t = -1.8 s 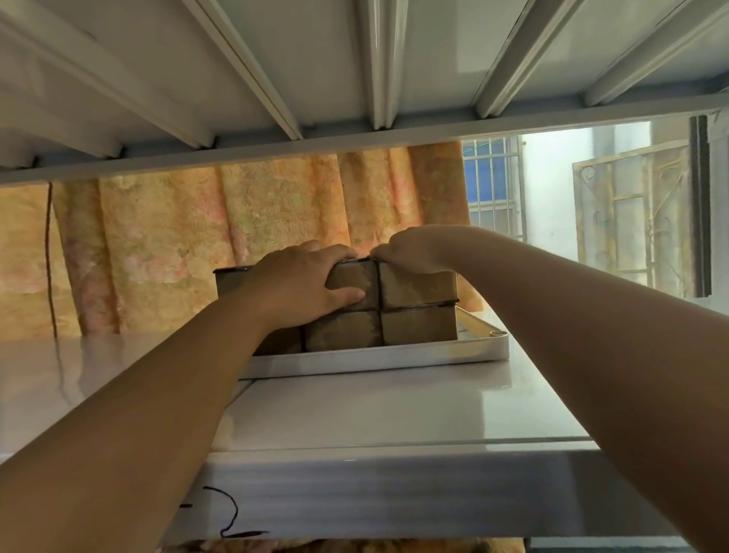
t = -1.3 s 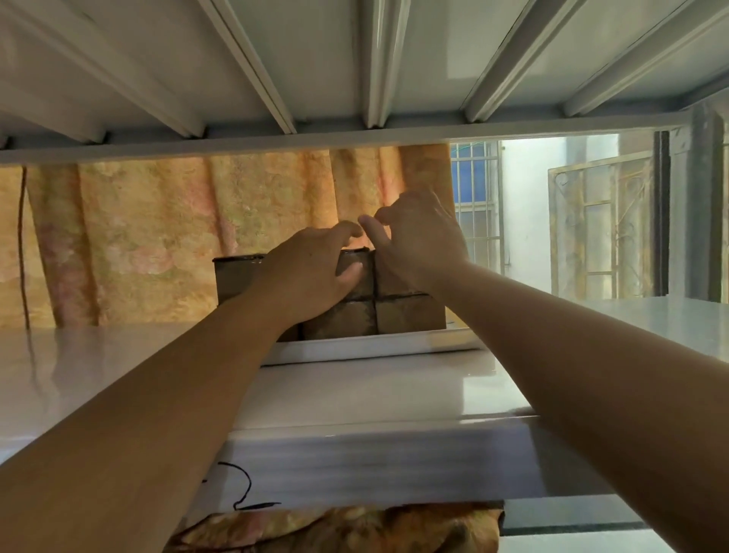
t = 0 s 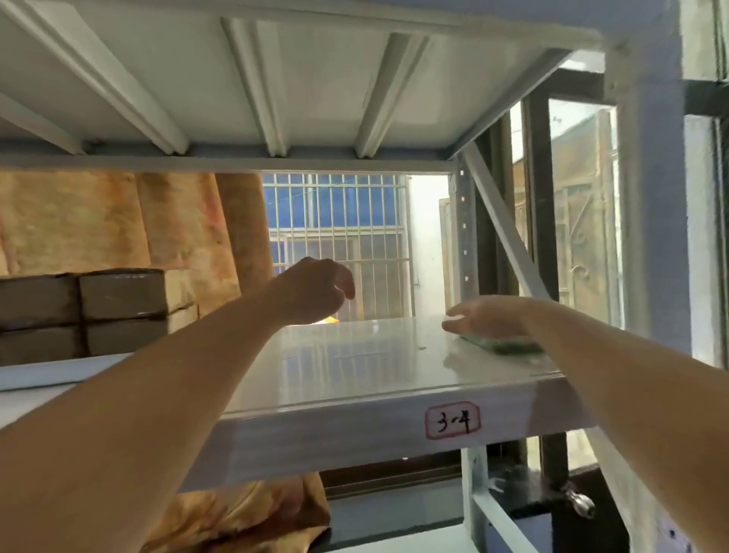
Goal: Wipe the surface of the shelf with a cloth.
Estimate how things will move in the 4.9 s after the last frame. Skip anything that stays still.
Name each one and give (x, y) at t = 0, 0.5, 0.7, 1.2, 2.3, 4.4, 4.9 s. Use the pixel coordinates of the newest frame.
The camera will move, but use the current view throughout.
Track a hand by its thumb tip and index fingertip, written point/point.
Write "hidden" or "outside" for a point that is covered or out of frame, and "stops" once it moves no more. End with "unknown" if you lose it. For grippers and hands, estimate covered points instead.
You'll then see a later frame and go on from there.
green cloth: (503, 344) (498, 344) (491, 345) (491, 357) (310, 407) hidden hidden
left hand: (331, 288)/(353, 296) (352, 334)/(365, 332) (352, 336)/(367, 334) (374, 312)/(385, 313) (321, 318)/(326, 312) (268, 312)/(267, 311) (293, 307)/(299, 312)
right hand: (440, 327)/(447, 317) (462, 329)/(487, 346) (463, 329)/(488, 352) (454, 342)/(473, 367) (257, 371)/(286, 361) unknown

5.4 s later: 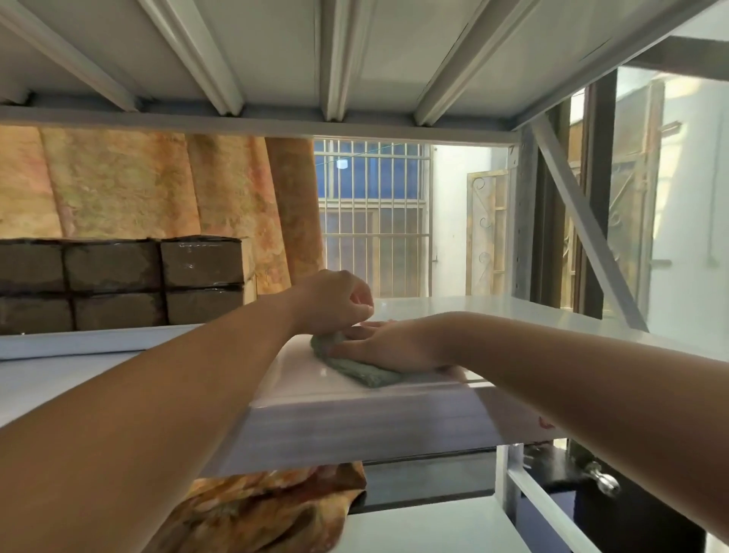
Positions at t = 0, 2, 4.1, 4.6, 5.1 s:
green cloth: (362, 368) (440, 313) hidden hidden (534, 327)
left hand: (371, 309)/(371, 315) (415, 336)/(411, 331) (542, 437)/(541, 343) (553, 422)/(531, 343) (545, 434)/(529, 341)
right hand: (334, 350)/(348, 341) (413, 308)/(437, 317) unknown

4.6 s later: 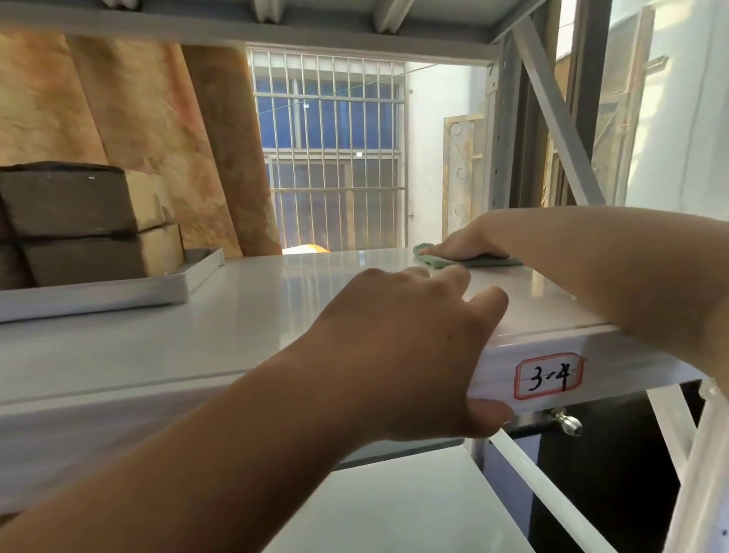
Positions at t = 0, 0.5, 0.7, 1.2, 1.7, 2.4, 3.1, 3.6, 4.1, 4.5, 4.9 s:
green cloth: hidden (510, 275) (520, 284) (574, 307) (571, 306) (513, 276) (484, 258) (485, 263) (554, 287) (594, 302) (422, 343)
left hand: (532, 392)/(508, 292) (521, 407)/(505, 290) (520, 412)/(515, 292) (526, 411)/(515, 298) (548, 385)/(499, 305) (525, 315)/(495, 310) (610, 428)/(593, 396) (535, 334)/(540, 298) (521, 316)/(525, 306) (495, 355)/(516, 326) (273, 384)/(305, 375)

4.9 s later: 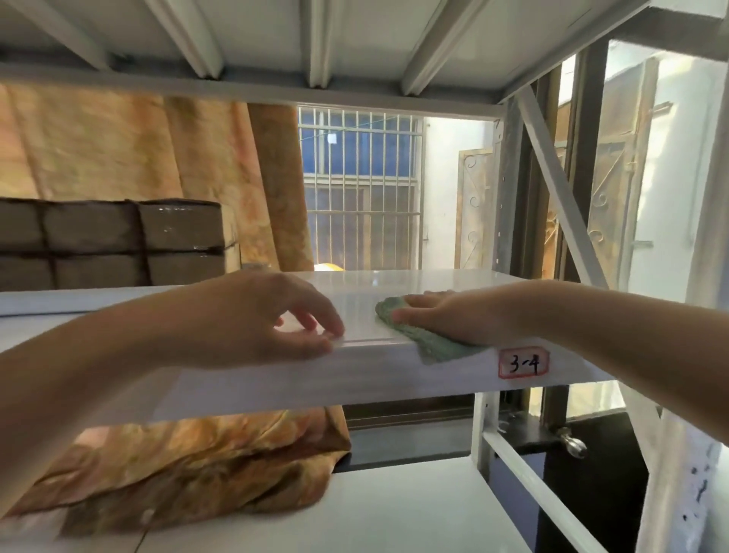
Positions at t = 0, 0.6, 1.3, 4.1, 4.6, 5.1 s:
green cloth: (433, 340) (239, 371) (224, 367) (336, 299) (412, 326) (424, 334)
left hand: (342, 347)/(357, 347) (176, 333)/(180, 342) (173, 370)/(193, 322) (298, 323)/(313, 322) (297, 324)/(310, 321) (298, 327)/(308, 331)
right hand: (388, 308)/(391, 307) (166, 321)/(210, 323) (130, 334)/(161, 333) (291, 283)/(315, 284) (378, 310)/(371, 299) (382, 307)/(380, 315)

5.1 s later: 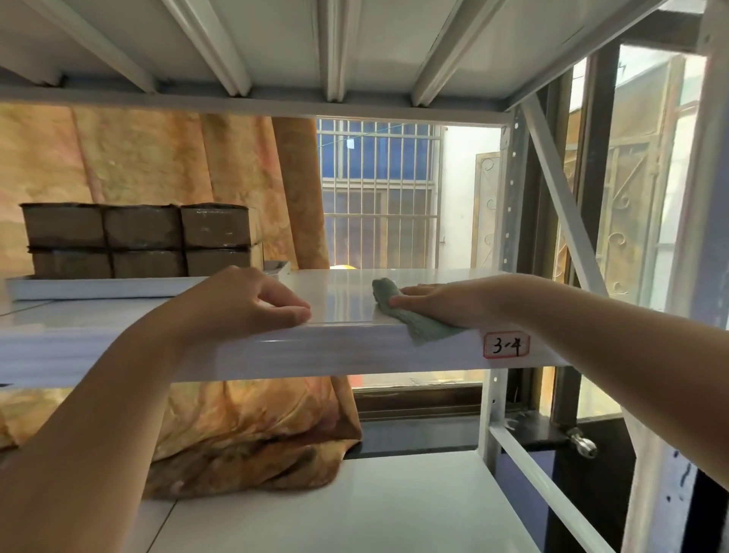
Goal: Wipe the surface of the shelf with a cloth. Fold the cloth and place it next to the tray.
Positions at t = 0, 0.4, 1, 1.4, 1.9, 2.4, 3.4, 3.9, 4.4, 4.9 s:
green cloth: (421, 322) (351, 327) (240, 347) (338, 309) (401, 304) (491, 299) (435, 283) (387, 208) (368, 222) (365, 228)
left hand: (311, 311)/(320, 314) (297, 287)/(315, 279) (242, 245)/(257, 266) (261, 263)/(268, 284) (356, 281)/(362, 285) (417, 283)/(419, 281) (385, 262)/(384, 235) (402, 288)/(385, 261) (331, 215)/(331, 220) (326, 204)/(334, 207)
right hand: (383, 296)/(384, 305) (308, 298)/(328, 306) (228, 313)/(227, 325) (311, 291)/(331, 303) (385, 287)/(396, 296) (467, 289)/(488, 317) (402, 240)/(403, 246) (403, 132)/(398, 128) (431, 177)/(428, 182) (422, 233)/(408, 213)

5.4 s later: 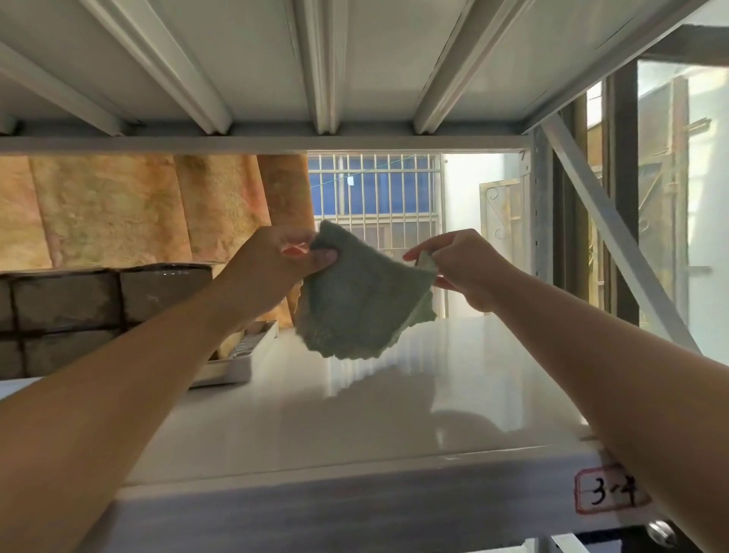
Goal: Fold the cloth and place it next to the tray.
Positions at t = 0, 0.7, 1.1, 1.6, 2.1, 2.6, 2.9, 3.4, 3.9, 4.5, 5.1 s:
green cloth: (364, 299) (366, 321) (365, 308) (362, 303) (355, 310) (353, 309) (339, 297) (363, 292) (390, 295) (368, 308) (361, 290)
left hand: (336, 246)/(346, 241) (357, 271)/(373, 264) (347, 256)/(353, 256) (338, 239)/(342, 244) (341, 249)/(344, 257) (342, 246)/(344, 260) (323, 232)/(328, 246) (319, 263)/(310, 235) (353, 276)/(354, 282) (338, 277)/(346, 279) (329, 262)/(341, 250)
right hand: (422, 261)/(404, 259) (380, 260)/(363, 261) (367, 249)/(355, 240) (386, 248)/(374, 233) (361, 251)/(347, 239) (362, 253)/(351, 240) (346, 241)/(354, 259) (388, 251)/(388, 225) (383, 240)/(392, 216) (336, 288)/(339, 274) (348, 272)/(346, 250)

